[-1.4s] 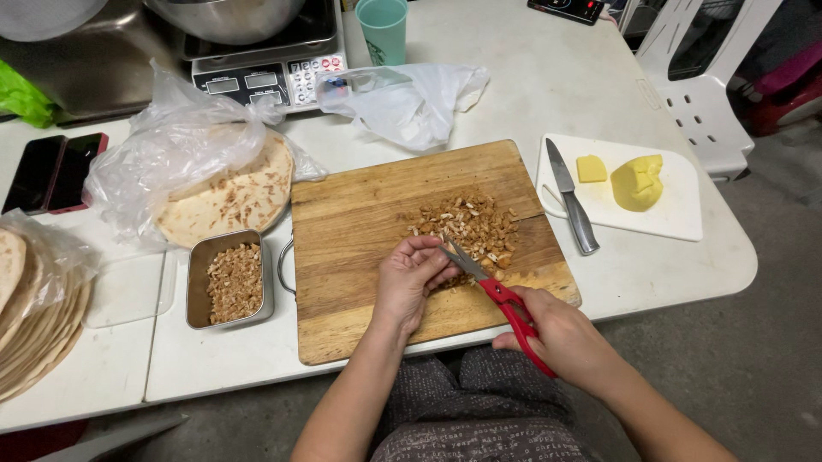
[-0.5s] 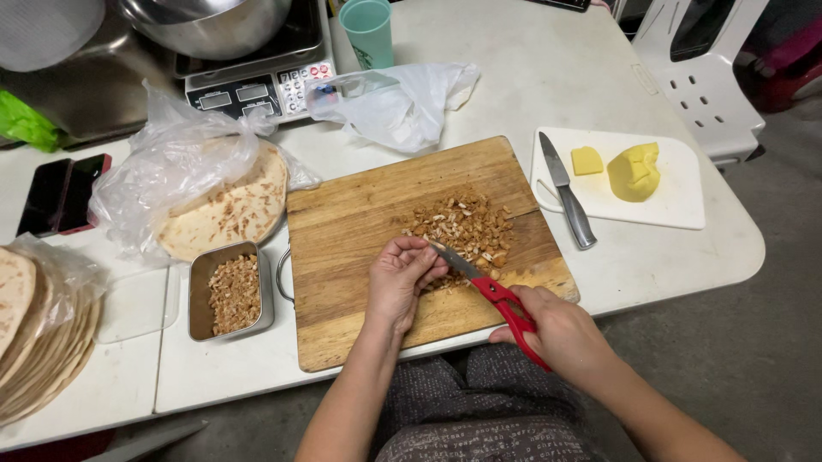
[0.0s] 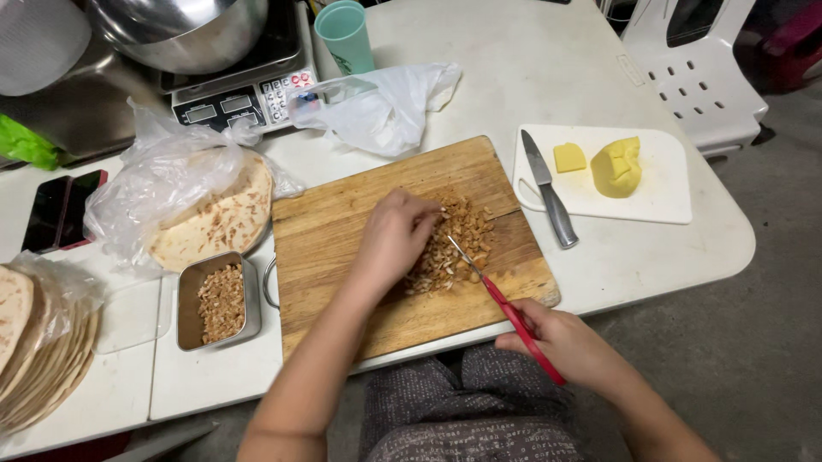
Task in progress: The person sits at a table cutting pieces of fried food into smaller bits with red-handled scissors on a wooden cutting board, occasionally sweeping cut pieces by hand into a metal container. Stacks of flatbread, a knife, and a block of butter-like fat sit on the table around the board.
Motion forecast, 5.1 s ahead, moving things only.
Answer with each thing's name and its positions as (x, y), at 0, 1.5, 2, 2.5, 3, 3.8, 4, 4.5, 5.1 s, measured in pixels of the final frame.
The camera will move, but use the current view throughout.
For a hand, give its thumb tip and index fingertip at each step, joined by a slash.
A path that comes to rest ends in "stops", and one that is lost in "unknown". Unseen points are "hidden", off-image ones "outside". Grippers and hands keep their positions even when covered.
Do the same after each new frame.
red-handled scissors: (493, 290) (476, 290) (480, 286) (478, 286) (479, 287) (477, 287) (480, 286) (478, 291) (497, 275)
left hand: (430, 221)/(434, 210) (422, 257)/(430, 261) (423, 257)/(430, 258) (427, 260)/(432, 261) (428, 262)/(432, 262) (427, 262)/(431, 261) (427, 260)/(434, 262) (425, 262)/(430, 262) (399, 217)/(403, 207)
right hand: (497, 344)/(509, 314) (474, 346)/(496, 286) (482, 336)/(506, 297) (480, 336)/(503, 288) (479, 341)/(502, 285) (477, 339)/(500, 282) (482, 336)/(507, 295) (483, 341)/(506, 296) (500, 329)/(529, 306)

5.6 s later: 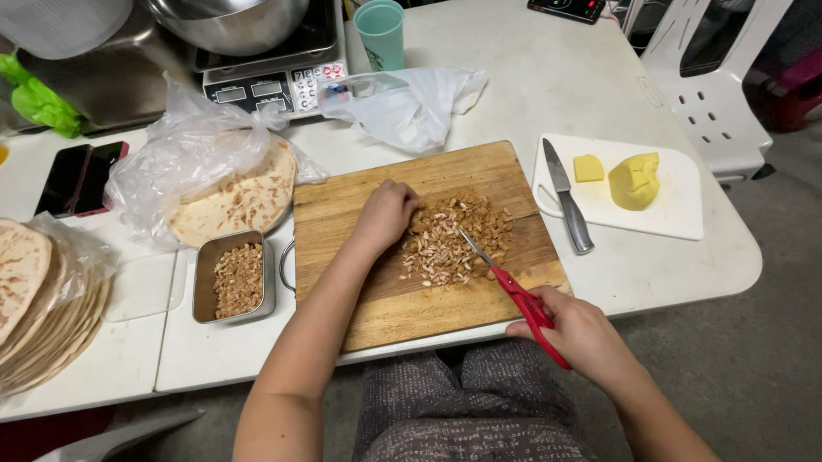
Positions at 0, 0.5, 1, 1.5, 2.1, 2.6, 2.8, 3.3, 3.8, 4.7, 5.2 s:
piece of fried food: hidden (445, 224) (453, 243) (452, 246) (450, 248) (450, 249) (450, 250) (448, 250) hidden hidden hidden
left hand: (416, 202)/(413, 201) (436, 232)/(441, 223) (451, 249)/(450, 242) (449, 253)/(451, 243) (449, 252)/(446, 246) (446, 253)/(443, 247) (445, 254)/(441, 248) (445, 254)/(441, 249) (420, 214)/(422, 206) (449, 252)/(449, 246) (448, 258)/(436, 249)
right hand: (503, 330)/(533, 310) (488, 324)/(517, 275) (492, 332)/(518, 288) (495, 332)/(521, 297) (497, 339)/(521, 296) (495, 342)/(520, 296) (500, 342)/(523, 311) (496, 341)/(521, 300) (508, 334)/(530, 318) (492, 334)/(514, 298) (497, 344)/(521, 301)

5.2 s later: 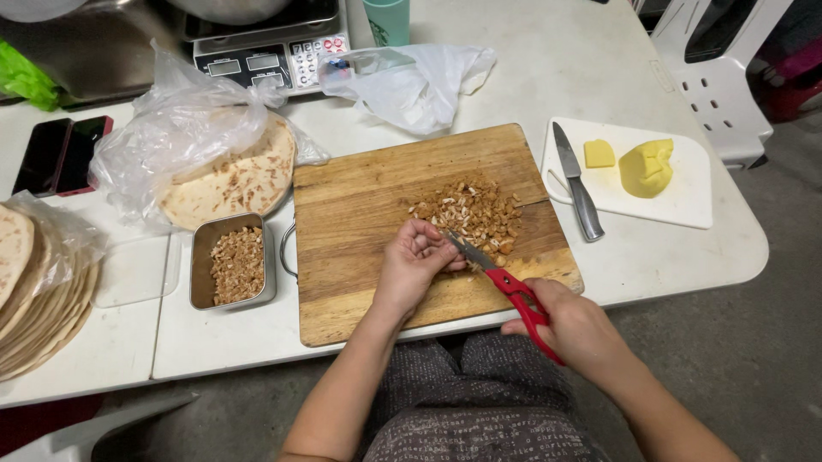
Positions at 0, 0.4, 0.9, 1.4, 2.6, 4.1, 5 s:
red-handled scissors: (501, 278) (515, 272) (517, 271) (502, 270) (497, 278) stops
left hand: (453, 244)/(441, 235) (408, 218)/(415, 206) (413, 202)/(417, 190) (448, 238)/(452, 224) (451, 249)/(456, 241) (443, 250)/(447, 240) (442, 248)/(445, 243)
right hand: (503, 331)/(526, 288) (514, 323)/(534, 290) (509, 318)/(536, 287) (494, 322)/(526, 267) (494, 328)/(522, 291) stops

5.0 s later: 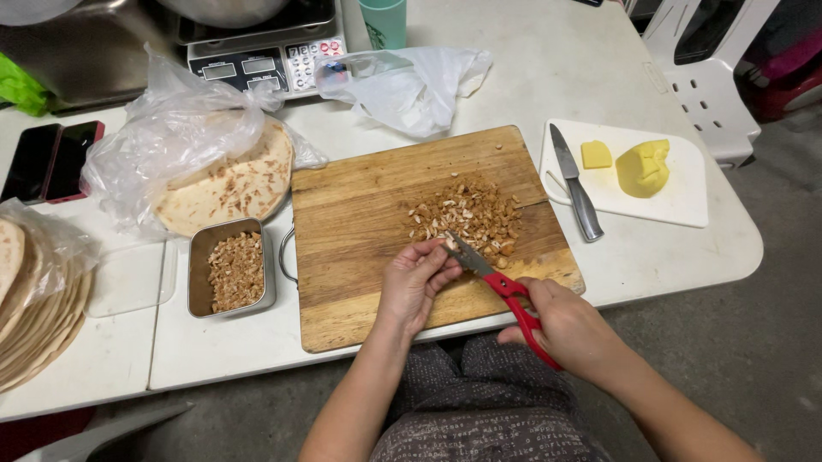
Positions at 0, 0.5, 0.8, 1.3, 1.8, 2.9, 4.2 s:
red-handled scissors: (497, 282) (492, 283) (493, 283) (492, 283) (495, 283) (492, 287) (494, 264)
left hand: (441, 251)/(444, 245) (439, 251)/(443, 251) (441, 252)/(445, 246) (444, 254)/(447, 251) (442, 253)/(447, 246) (438, 254)/(443, 253) (441, 231)/(448, 224)
right hand: (500, 342)/(523, 286) (489, 336)/(516, 295) (493, 335)/(522, 303) (491, 335)/(519, 295) (497, 340)/(521, 287) (494, 343)/(517, 299) (490, 318)/(516, 268)

